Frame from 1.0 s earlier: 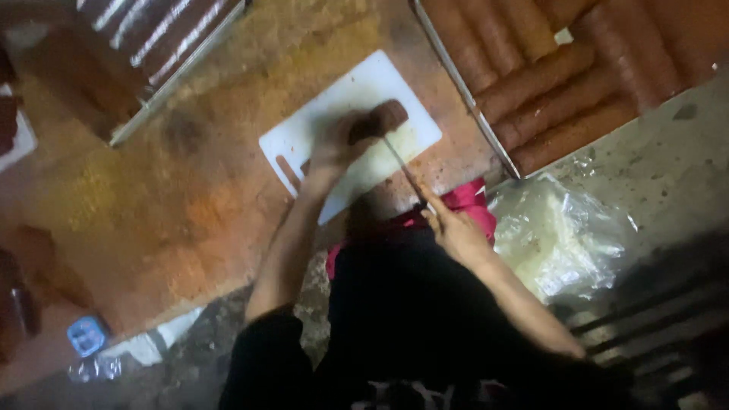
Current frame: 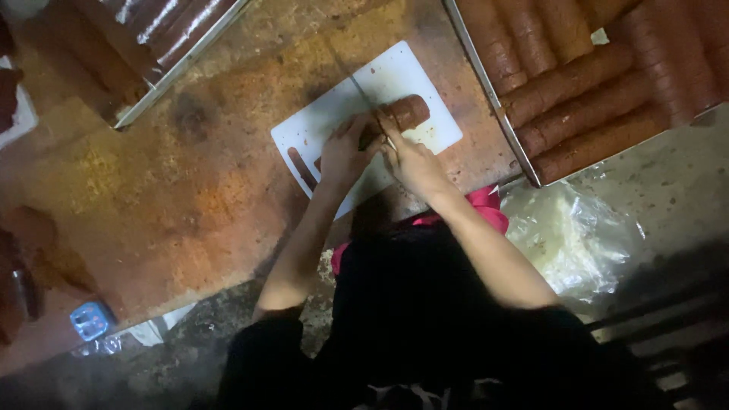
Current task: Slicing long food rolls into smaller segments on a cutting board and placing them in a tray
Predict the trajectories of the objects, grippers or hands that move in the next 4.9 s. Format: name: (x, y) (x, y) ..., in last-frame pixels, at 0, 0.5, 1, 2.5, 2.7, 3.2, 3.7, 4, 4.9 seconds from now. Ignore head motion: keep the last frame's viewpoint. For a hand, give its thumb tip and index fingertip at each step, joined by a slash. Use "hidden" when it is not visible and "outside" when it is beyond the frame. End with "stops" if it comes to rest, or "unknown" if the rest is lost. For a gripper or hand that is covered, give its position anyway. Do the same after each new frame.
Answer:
white-handled kitchen knife: (370, 106) (426, 191) (409, 182) (403, 189) (378, 157) (400, 194) (405, 200) (393, 197) (393, 197)
left hand: (386, 138)/(378, 122) (380, 145)/(372, 119) (379, 146)/(372, 128) (366, 153)/(360, 141) (372, 153)/(358, 136) (370, 153)/(356, 133) (359, 169)/(349, 141) (361, 165)/(354, 145) (348, 171)/(335, 142)
right hand: (388, 152)/(381, 122) (446, 246)/(440, 210) (428, 238)/(421, 203) (424, 246)/(415, 211) (397, 212)/(389, 178) (412, 236)/(406, 204) (427, 256)/(419, 219) (414, 248)/(406, 215) (411, 257)/(397, 218)

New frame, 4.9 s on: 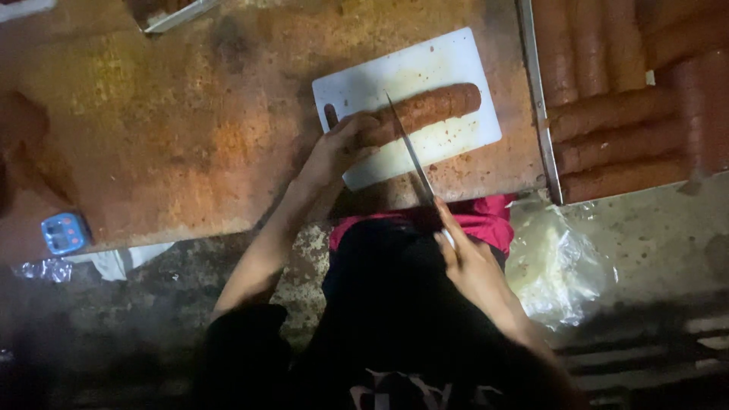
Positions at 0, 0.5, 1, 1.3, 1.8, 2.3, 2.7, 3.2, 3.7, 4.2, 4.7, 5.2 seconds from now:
white-handled kitchen knife: (423, 177) (382, 131) (404, 190) (408, 185) (369, 130) (501, 156) (499, 68) (509, 68) stops
long brown food roll: (413, 114) (413, 113) (413, 113) (412, 114) (416, 111) (410, 112) (416, 116) (410, 114) (405, 119) (405, 116) (407, 112) (431, 117)
left hand: (381, 141)/(377, 108) (382, 148)/(381, 123) (375, 143)/(367, 116) (370, 147)/(365, 131) (369, 144)/(362, 126) (375, 151)/(363, 116) (388, 156)/(376, 117) (375, 150)/(372, 111) (381, 152)/(375, 115) (385, 153)/(377, 116) (383, 151)/(370, 107) (423, 143)/(406, 106)
right hand: (432, 238)/(427, 196) (392, 177)/(388, 142) (421, 242)/(416, 205) (418, 233)/(412, 197) (371, 171)/(369, 140) (486, 213)/(499, 176) (479, 134)/(494, 97) (534, 77)/(546, 37) outside unknown

